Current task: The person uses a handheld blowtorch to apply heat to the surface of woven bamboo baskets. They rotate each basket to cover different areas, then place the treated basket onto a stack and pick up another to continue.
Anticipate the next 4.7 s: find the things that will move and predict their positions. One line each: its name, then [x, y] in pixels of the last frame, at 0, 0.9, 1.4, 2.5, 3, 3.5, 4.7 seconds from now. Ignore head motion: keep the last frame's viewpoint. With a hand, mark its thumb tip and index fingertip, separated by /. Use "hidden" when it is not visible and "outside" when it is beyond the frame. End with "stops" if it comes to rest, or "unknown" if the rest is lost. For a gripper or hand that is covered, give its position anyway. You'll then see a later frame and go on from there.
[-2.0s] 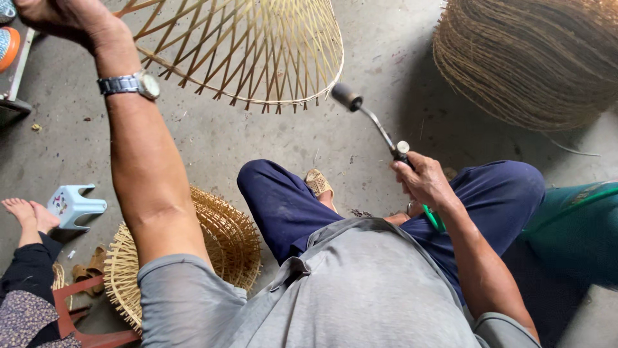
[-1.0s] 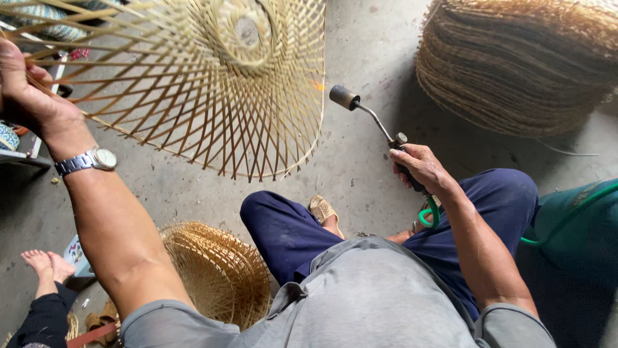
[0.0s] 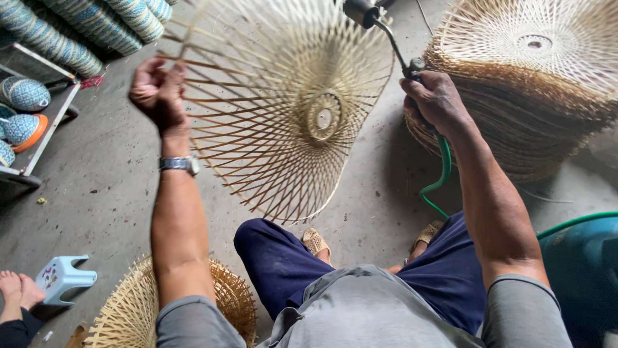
handheld gas blowtorch: [398, 53] [366, 149] [338, 175] [415, 137] [432, 131] [437, 124] [432, 121]
woven bamboo basket: [295, 111] [277, 112] [278, 123] [283, 123] [332, 146] [347, 181] [346, 190]
left hand: [178, 62]/[165, 62] [196, 74]/[190, 80] [206, 89]/[202, 95] [256, 95]/[248, 95] [322, 132]/[316, 121] [353, 220]/[355, 203] [322, 219]/[292, 215]
right hand: [402, 80]/[406, 97] [385, 182]/[393, 191] [358, 200]/[372, 206] [417, 172]/[418, 182] [427, 171]/[429, 171] [427, 163]/[430, 162] [421, 157]/[424, 156]

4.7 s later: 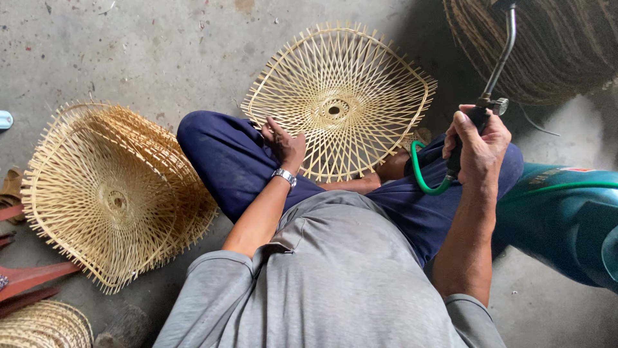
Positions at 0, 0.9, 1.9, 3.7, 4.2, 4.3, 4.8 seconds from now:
handheld gas blowtorch: [500, 66] [495, 64] [474, 67] hidden [453, 37] [460, 42] [482, 99]
woven bamboo basket: [336, 104] [356, 93] [159, 39] [99, 234] [94, 223] stops
left hand: [300, 133]/[263, 121] [319, 135]/[315, 133] [121, 136]/[100, 122] [149, 277]/[143, 287] [160, 237]/[140, 257] [184, 212]/[157, 222] [221, 201]/[194, 197]
right hand: [460, 113]/[462, 110] [455, 113]/[458, 109] [449, 100]/[453, 105] unknown

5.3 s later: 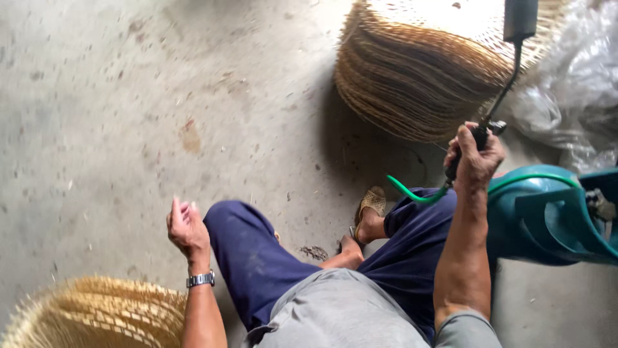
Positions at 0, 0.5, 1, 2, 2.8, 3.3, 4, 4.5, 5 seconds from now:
handheld gas blowtorch: [506, 89] [504, 68] [520, 66] [617, 100] [603, 85] [600, 89] [591, 77] [365, 64] [336, 63]
woven bamboo basket: [456, 12] [456, 12] [456, 12] outside [438, 0] [441, 1] outside outside outside
left hand: [198, 206]/[182, 198] [377, 69]/[378, 53] [430, 24]/outside outside outside/[351, 11] outside/[367, 1] outside unknown
right hand: [463, 129]/[466, 127] [465, 102]/[469, 101] [482, 90]/[484, 90] [548, 102]/[546, 104] [535, 101]/[536, 103] [535, 103]/[535, 106] [531, 100]/[528, 101] [362, 108]/[362, 123] [348, 107]/[350, 121]

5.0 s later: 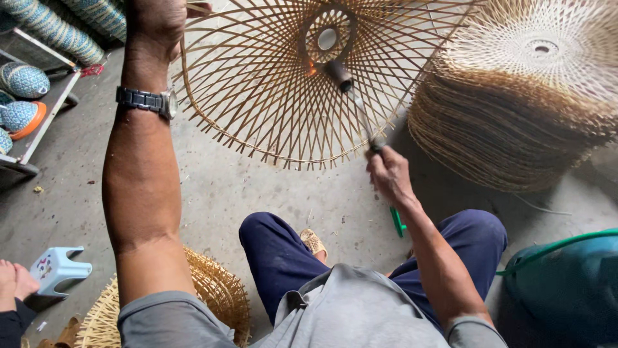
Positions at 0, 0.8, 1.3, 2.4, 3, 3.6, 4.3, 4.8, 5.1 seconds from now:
handheld gas blowtorch: [361, 116] [412, 77] [400, 73] [461, 70] [333, 85] [328, 72] [370, 78] [428, 84] [393, 122]
woven bamboo basket: [321, 53] [323, 63] [313, 64] [264, 74] [266, 78] [269, 91] [264, 91] [229, 72] [253, 112]
left hand: outside outside outside [117, 71]/[117, 61] [126, 91]/[124, 81] [141, 107]/[137, 94] [133, 122]/[130, 112] [135, 76]/[134, 72] [162, 59]/[165, 55]
right hand: [368, 150]/[369, 162] [405, 114]/[407, 124] [401, 111]/[407, 115] [450, 111]/[454, 123] [346, 120]/[356, 123] [344, 105]/[356, 106] [383, 113]/[391, 121] [423, 127]/[423, 135] [402, 159]/[403, 165]

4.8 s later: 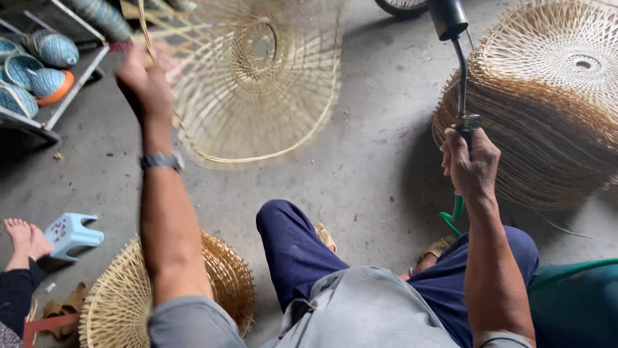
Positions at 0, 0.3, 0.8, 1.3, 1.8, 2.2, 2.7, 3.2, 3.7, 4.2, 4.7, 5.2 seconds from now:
handheld gas blowtorch: [463, 87] [419, 123] [435, 104] [441, 80] [421, 51] [365, 63] [430, 75] [439, 118] [425, 130] [420, 120] [402, 128] [387, 166]
woven bamboo basket: [256, 56] [276, 100] [305, 85] [314, 91] [325, 98] [335, 101] [327, 93] [308, 75] [297, 68] [287, 68] [291, 67] hidden
left hand: [162, 51]/[162, 48] [191, 36]/[194, 33] [185, 25]/[191, 16] [212, 32]/[219, 27] [236, 42]/[240, 37] [255, 49]/[259, 43] [243, 37]/[246, 29] [191, 14]/[194, 13] [160, 13]/[176, 12] [150, 20]/[169, 19] [157, 25]/[164, 20] unknown
right hand: [451, 131]/[449, 140] [423, 163]/[423, 169] [424, 137]/[425, 149] [431, 118]/[431, 132] [412, 95]/[411, 109] [378, 111]/[379, 123] [419, 118]/[418, 129] [431, 149]/[432, 163] [422, 159]/[426, 172] [416, 148]/[419, 163] [407, 156]/[411, 171] [401, 191]/[407, 205]

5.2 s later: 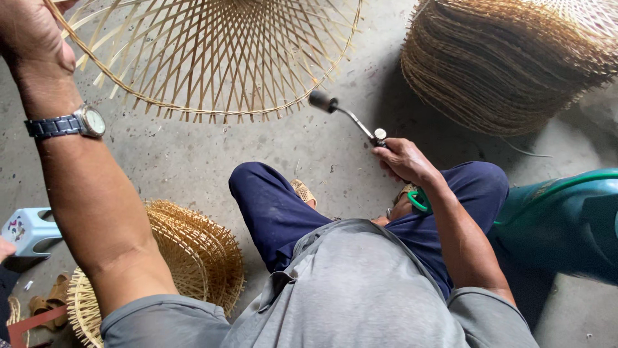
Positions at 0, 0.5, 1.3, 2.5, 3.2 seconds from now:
handheld gas blowtorch: [357, 121] [365, 85] [409, 27] [386, 30] [329, 32]
woven bamboo basket: hidden hidden [274, 1] [298, 14] [315, 27]
right hand: [374, 146]/[382, 160] [369, 122]/[374, 136] [402, 73]/[402, 91] [390, 82]/[394, 95] [344, 94]/[349, 104]

